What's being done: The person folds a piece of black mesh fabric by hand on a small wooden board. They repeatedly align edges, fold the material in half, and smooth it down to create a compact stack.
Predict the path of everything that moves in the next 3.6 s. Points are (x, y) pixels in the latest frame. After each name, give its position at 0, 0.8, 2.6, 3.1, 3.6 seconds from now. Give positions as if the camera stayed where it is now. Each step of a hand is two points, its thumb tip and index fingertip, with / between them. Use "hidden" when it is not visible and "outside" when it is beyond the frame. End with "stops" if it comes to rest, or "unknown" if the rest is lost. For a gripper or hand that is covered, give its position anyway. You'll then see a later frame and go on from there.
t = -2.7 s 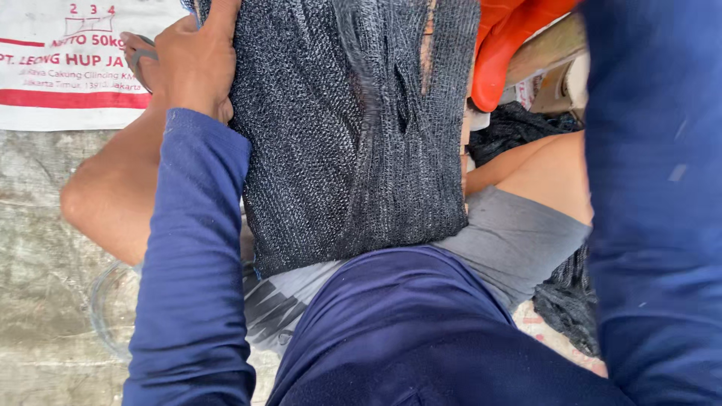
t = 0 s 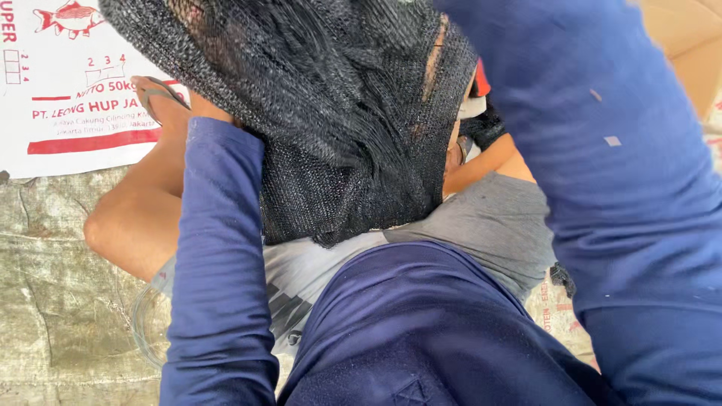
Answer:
wooden board wrapped in black mesh: (344, 107) (365, 115) (367, 102) (355, 118) (363, 113)
left hand: (221, 21)/(227, 41) (204, 21)/(209, 30) outside/(227, 42) (214, 30)/(225, 38) (236, 28)/(222, 0)
right hand: outside (397, 140)/(403, 128) unknown

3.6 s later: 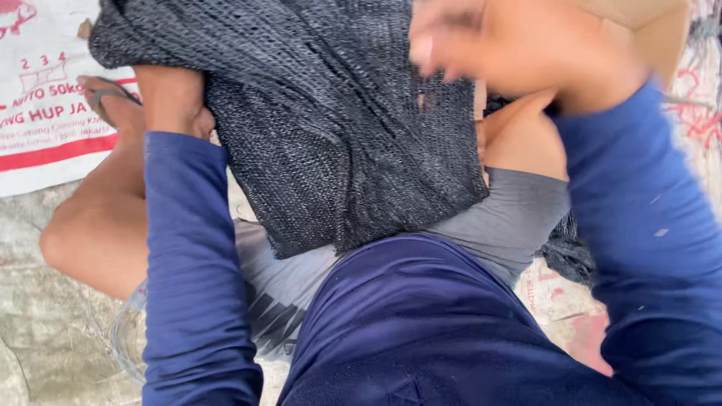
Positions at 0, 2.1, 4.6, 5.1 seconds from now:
wooden board wrapped in black mesh: (333, 107) (301, 88) (361, 111) (362, 114)
left hand: (191, 29)/(173, 1) outside/(167, 1) (176, 38)/(187, 49) (167, 17)/(189, 40)

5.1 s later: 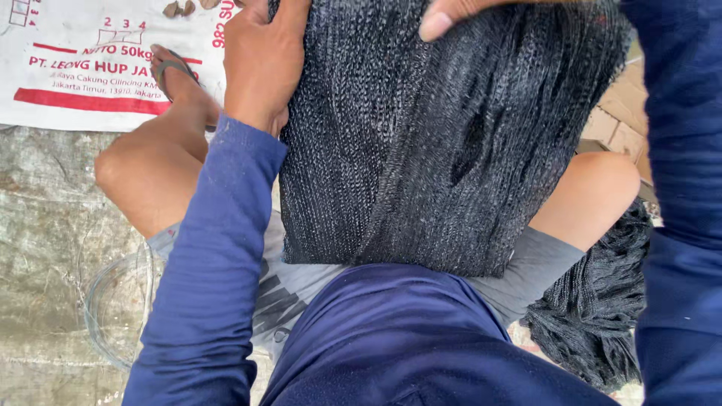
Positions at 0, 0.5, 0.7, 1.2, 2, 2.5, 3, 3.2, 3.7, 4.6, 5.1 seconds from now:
wooden board wrapped in black mesh: (429, 124) (431, 132) (440, 132) (448, 133) (454, 149) (465, 140) (473, 141) (474, 148) (487, 154) stops
left hand: outside/(302, 12) outside/(304, 34) outside/(309, 29) outside/(305, 23) (323, 27)/(319, 51) (299, 32)/(318, 70) (231, 36)/(296, 94) (345, 51)/(332, 67) (357, 51)/outside outside/(323, 70) (381, 9)/(359, 58)

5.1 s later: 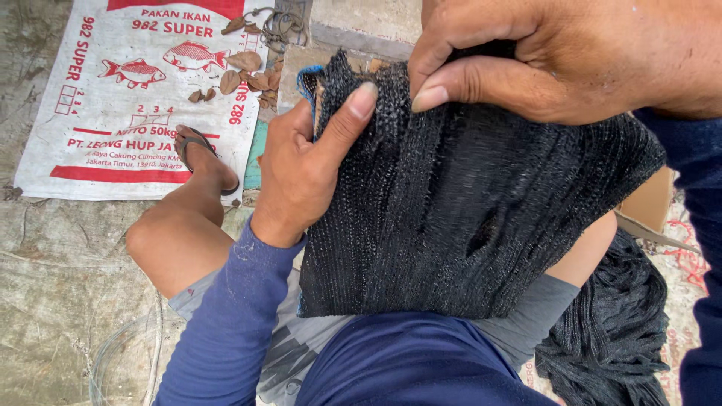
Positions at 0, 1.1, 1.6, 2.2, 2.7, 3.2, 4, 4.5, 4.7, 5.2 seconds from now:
wooden board wrapped in black mesh: (457, 197) (505, 222) (548, 227) (486, 186) (442, 129) (387, 63) (337, 132) (347, 137) (350, 134) (341, 124)
left hand: (366, 98)/(352, 131) (400, 220)/(392, 172) (385, 266)/(364, 189) (265, 113)/(269, 62) (150, 9)/outside outside (237, 112)/(244, 114) (253, 130)/(266, 136) (254, 131)/(270, 139) (320, 145)/(335, 150)
right hand: (439, 114)/(432, 96) (519, 154)/(447, 129) (521, 151)/(498, 129) (400, 126)/(375, 124) (396, 146)/(384, 135) (387, 165)/(382, 146) (373, 202)/(357, 205) (384, 167)/(353, 183) (384, 160)/(354, 180) (354, 180)/(347, 190)

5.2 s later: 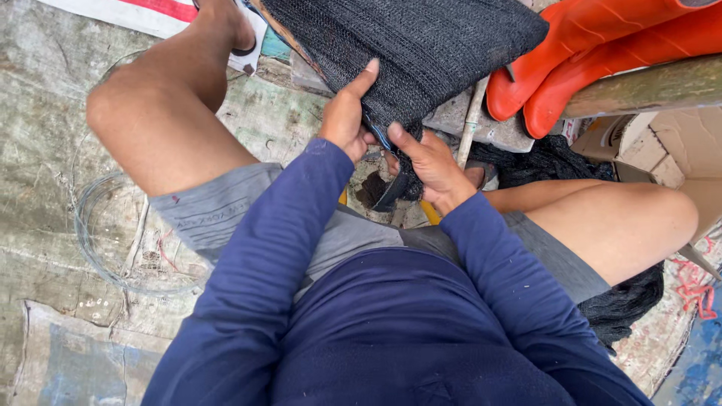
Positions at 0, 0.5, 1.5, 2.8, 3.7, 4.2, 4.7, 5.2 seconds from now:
wooden board wrapped in black mesh: (400, 34) (395, 49) (398, 49) (398, 28) (395, 30) (426, 17) (418, 26) (400, 42)
left hand: (361, 58)/(379, 65) (340, 55)/(356, 53) (336, 53)/(349, 58) (392, 113)/(404, 44) outside outside (274, 29)/(296, 22) (270, 35)/(292, 31)
right hand: (394, 128)/(379, 134) (371, 153)/(359, 155) (368, 146)/(353, 159) (396, 116)/(394, 141) outside (518, 101)/(495, 92) (497, 97)/(491, 100) (465, 121)/(472, 96)

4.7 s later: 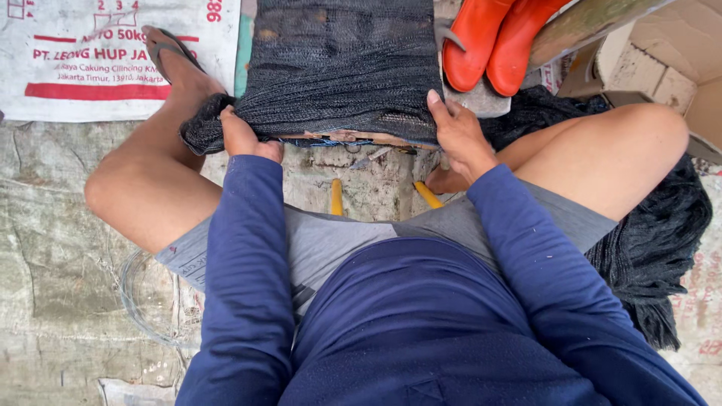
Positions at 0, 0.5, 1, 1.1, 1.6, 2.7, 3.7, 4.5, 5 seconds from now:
wooden board wrapped in black mesh: (342, 59) (330, 77) (324, 83) (327, 84) (326, 82) (323, 72) (330, 69) (338, 85) (331, 70)
left hand: (228, 101)/(245, 89) (226, 107)/(245, 98) (223, 106)/(244, 100) (222, 105)/(244, 99) (218, 103)/(243, 96) (217, 87)/(250, 79) (230, 100)/(250, 93) (172, 36)/(171, 15) (192, 11)/(210, 2)
right hand: (429, 93)/(431, 97) (404, 123)/(404, 100) (416, 105)/(416, 103) (415, 106)/(415, 103) (401, 147)/(405, 126) (377, 119)/(370, 102) (443, 85)/(432, 102) (374, 100)/(380, 75) (362, 162)/(362, 129)

